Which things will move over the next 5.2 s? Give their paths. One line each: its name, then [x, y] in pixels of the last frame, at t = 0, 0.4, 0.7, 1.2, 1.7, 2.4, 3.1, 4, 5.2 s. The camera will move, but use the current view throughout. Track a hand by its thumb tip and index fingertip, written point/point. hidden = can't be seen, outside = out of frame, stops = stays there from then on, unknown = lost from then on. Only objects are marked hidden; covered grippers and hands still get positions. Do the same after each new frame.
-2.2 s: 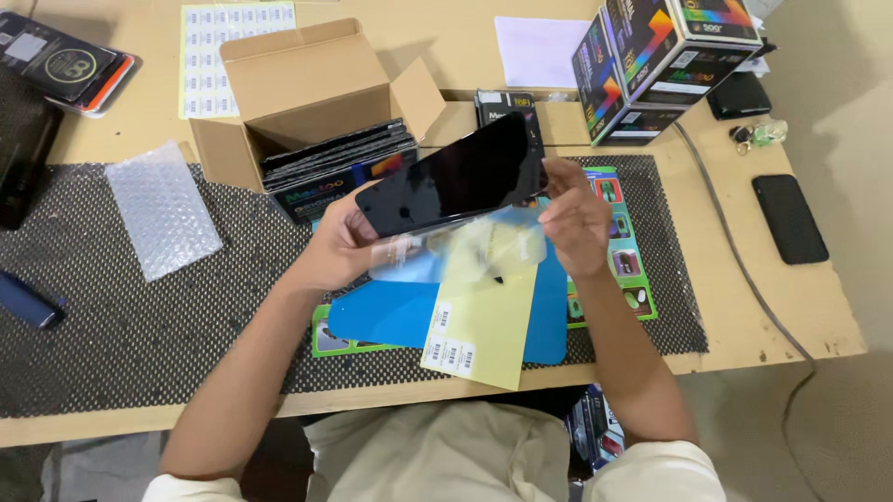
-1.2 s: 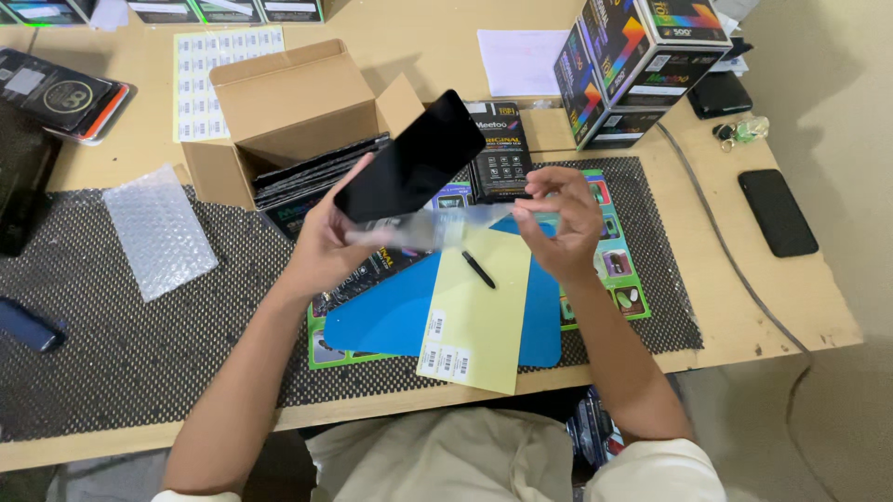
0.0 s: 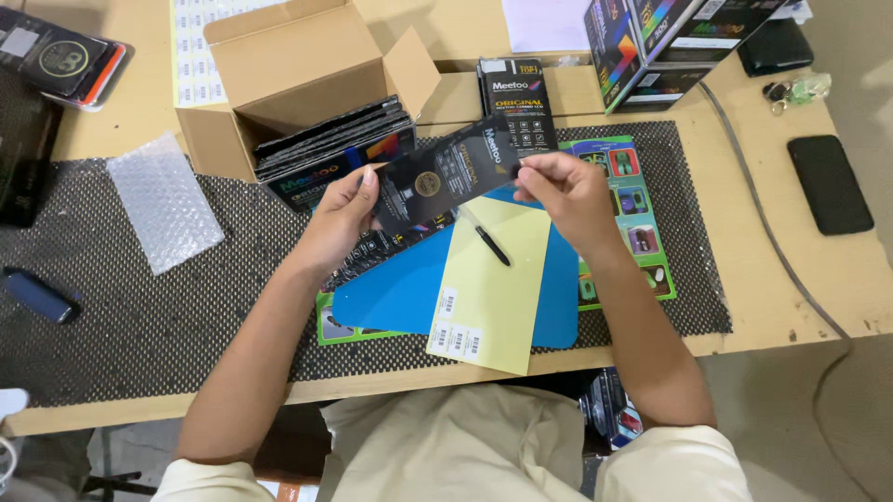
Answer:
phone screen with silver back: [446, 176] [457, 190] [449, 160] [437, 137] [445, 159] [451, 169] [464, 180] [492, 229] [418, 153]
clear printed protective film: [446, 176] [460, 190] [450, 200] [465, 208] [471, 180] [451, 169] [464, 180] hidden hidden
left hand: [377, 173]/[407, 163] [421, 231]/[434, 193] [410, 213]/[415, 175] [404, 216]/[396, 154] [421, 223]/[417, 160] [420, 207]/[418, 154] [429, 223]/[435, 171] [430, 237]/[465, 224] [391, 195]/[388, 172]
right hand: [521, 173]/[520, 165] [531, 175]/[533, 174] [500, 227]/[504, 231] [561, 190]/[561, 191] [564, 175]/[566, 176] [455, 235]/[436, 219] [540, 159]/[525, 135] [508, 198]/[531, 192] [447, 303]/[443, 290]

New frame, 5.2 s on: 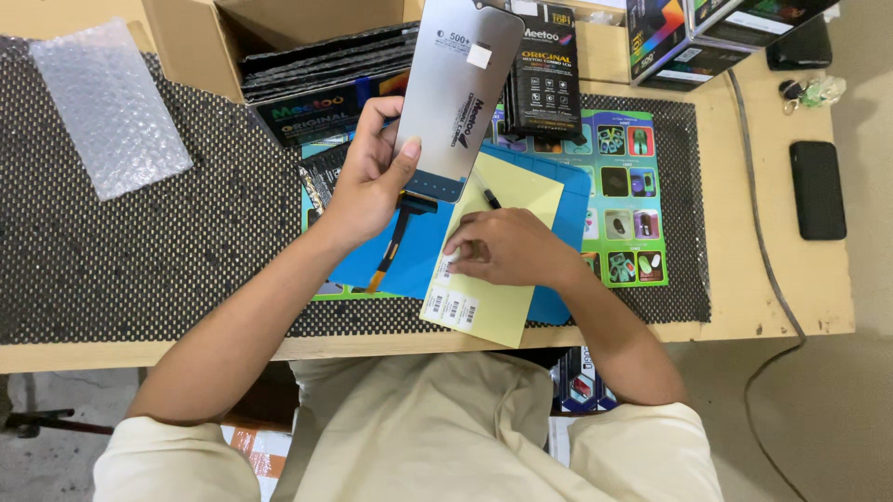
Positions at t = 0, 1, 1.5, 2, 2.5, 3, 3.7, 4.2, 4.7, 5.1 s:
phone screen with silver back: [455, 95] [469, 113] [469, 120] [511, 155] [498, 150] [448, 162] [433, 149] [453, 179] [446, 181] [445, 181]
pen with black grip: [487, 194] [487, 194] [487, 194] [487, 194] [487, 194] [487, 194] [572, 160] [546, 198] [537, 188] [538, 189]
yellow sticker backing sheet: [493, 248] [514, 239] [495, 264] stops
small white barcode sticker: [446, 265] [482, 233] [459, 224] [493, 171] [488, 161] [448, 169] [440, 151] [457, 181] stops
left hand: [414, 141]/[416, 111] [427, 151]/[433, 126] [428, 155]/[434, 130] [457, 192]/[471, 176] [456, 187]/[466, 170] [430, 148]/[451, 138] [414, 142]/[429, 128] [469, 196]/[462, 171] stops
right hand: [453, 268]/[449, 253] [478, 244]/[470, 223] [464, 231]/[457, 216] [498, 181]/[511, 168] [509, 164]/[530, 139] [514, 161]/[506, 187] [528, 169]/[537, 166] [479, 183]/[499, 183] [477, 163]/[495, 181] [477, 164]/[496, 182]

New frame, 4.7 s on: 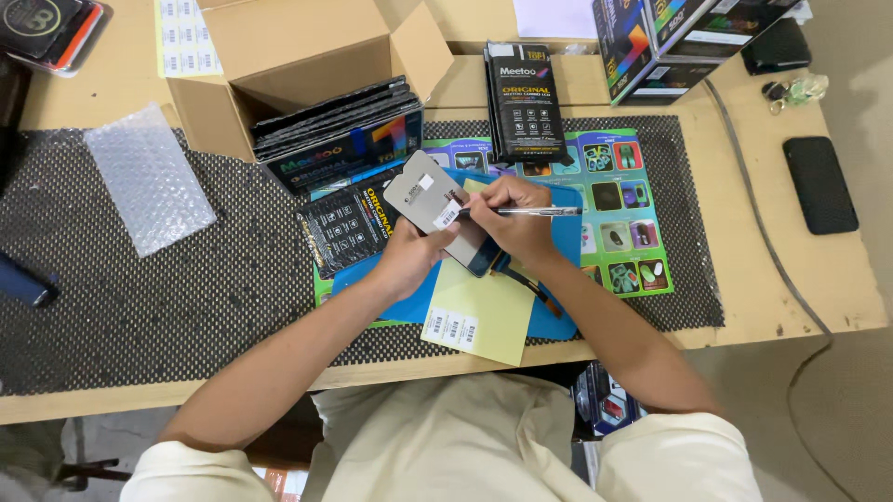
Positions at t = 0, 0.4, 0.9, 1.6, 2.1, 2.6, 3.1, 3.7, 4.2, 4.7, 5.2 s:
phone screen with silver back: [441, 213] [441, 214] [439, 212] [441, 213] [447, 207] [454, 217] [517, 178] [520, 144] [508, 157] hidden hidden
black Meetoo screen sleeve: [357, 226] [357, 226] [357, 226] [357, 226] [357, 226] [357, 226] [373, 208] [376, 224] [371, 221] [383, 212] [358, 116]
pen with black grip: [523, 212] [525, 212] [527, 211] [525, 214] [554, 183] hidden hidden [499, 207] stops
small white barcode sticker: [446, 215] [446, 215] [446, 215] [449, 216] [453, 208] [456, 221] [520, 174] [525, 139] [505, 159] hidden hidden
left hand: [460, 226]/[458, 205] [459, 225]/[453, 204] [459, 225]/[454, 207] [458, 227]/[452, 210] [453, 215]/[441, 182] [439, 207]/[452, 172] [443, 245]/[412, 182] [440, 237]/[409, 175] [456, 236]/[421, 164] [451, 239]/[432, 161] [310, 127]/[310, 101]
right hand: [466, 194]/[484, 209] [466, 195]/[485, 209] [470, 195]/[487, 209] [472, 193]/[491, 211] [515, 168]/[530, 188] [496, 180]/[495, 133] [560, 150]/[567, 124] [574, 140]/[594, 116] [561, 157]/[582, 128] [457, 220]/[455, 207] [543, 152]/[540, 143]

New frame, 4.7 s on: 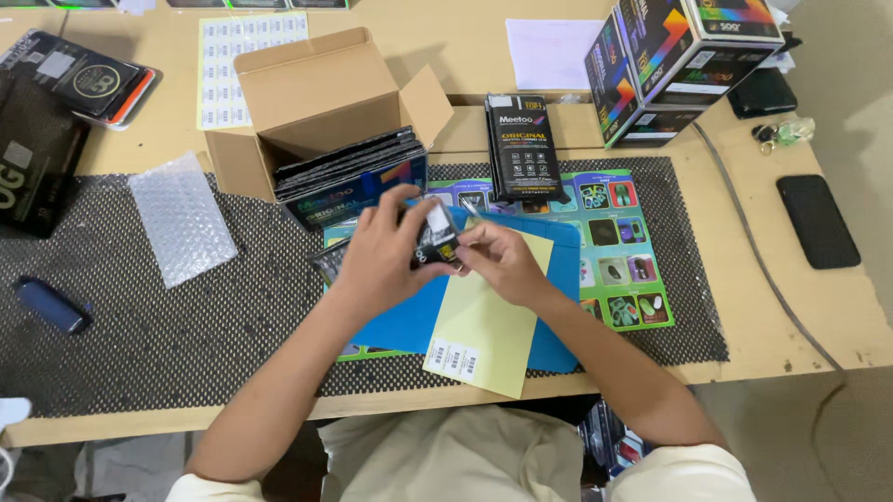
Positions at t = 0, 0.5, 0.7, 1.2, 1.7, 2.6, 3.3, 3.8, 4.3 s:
black Meetoo screen sleeve: [391, 245] [366, 160] [348, 111] [346, 144] [335, 137] stops
black Meetoo screen sleeve: [523, 146] [523, 146] [523, 146] [529, 144] [555, 114] [419, 236] [429, 251] [419, 247] [380, 263]
phone screen with silver back: hidden hidden hidden hidden hidden hidden hidden [537, 194] [491, 258]
left hand: [454, 271]/[436, 199] [326, 170]/[327, 148] [311, 130]/[317, 111] [383, 178]/[353, 160] [370, 173]/[343, 137] [462, 263]/[395, 173] [439, 268]/[463, 216] [442, 283]/[443, 202] [465, 280]/[468, 287]
right hand: [461, 253]/[459, 241] [541, 190]/[538, 182] [558, 176]/[556, 168] [550, 178]/[565, 168] [555, 185]/[579, 165] [443, 313]/[441, 278] [475, 237]/[466, 246] [612, 168]/[588, 175] [528, 202]/[515, 221]

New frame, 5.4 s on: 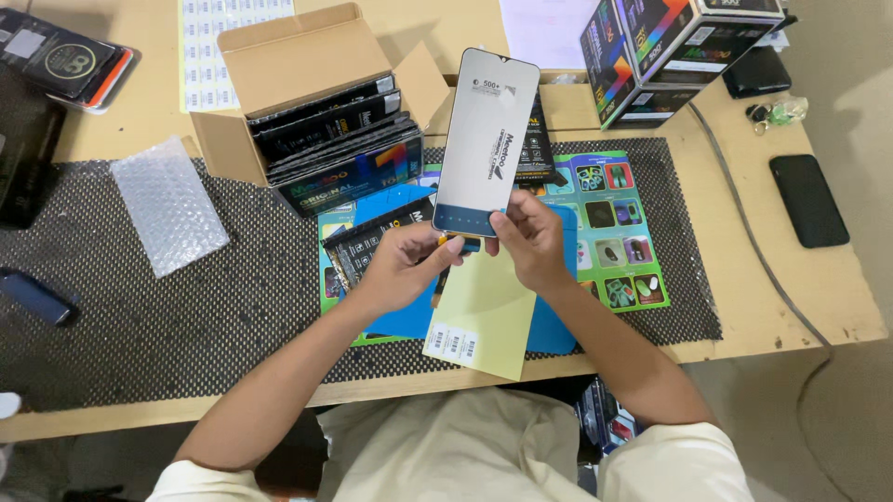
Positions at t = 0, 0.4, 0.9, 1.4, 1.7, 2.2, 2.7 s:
phone screen with silver back: [486, 142] [486, 144] [477, 150] [506, 128] [567, 100] [538, 111] [454, 157]
left hand: [458, 242]/[467, 251] [437, 235]/[453, 254] [462, 246]/[466, 231] [458, 236]/[473, 244] [466, 250]/[470, 221] [470, 263]/[482, 247] [453, 241]/[455, 226]
right hand: [495, 215]/[487, 207] [493, 215]/[485, 204] [484, 222]/[476, 211] [508, 202]/[502, 192] [557, 165]/[551, 154] [534, 170]/[531, 157] [471, 223]/[465, 214]

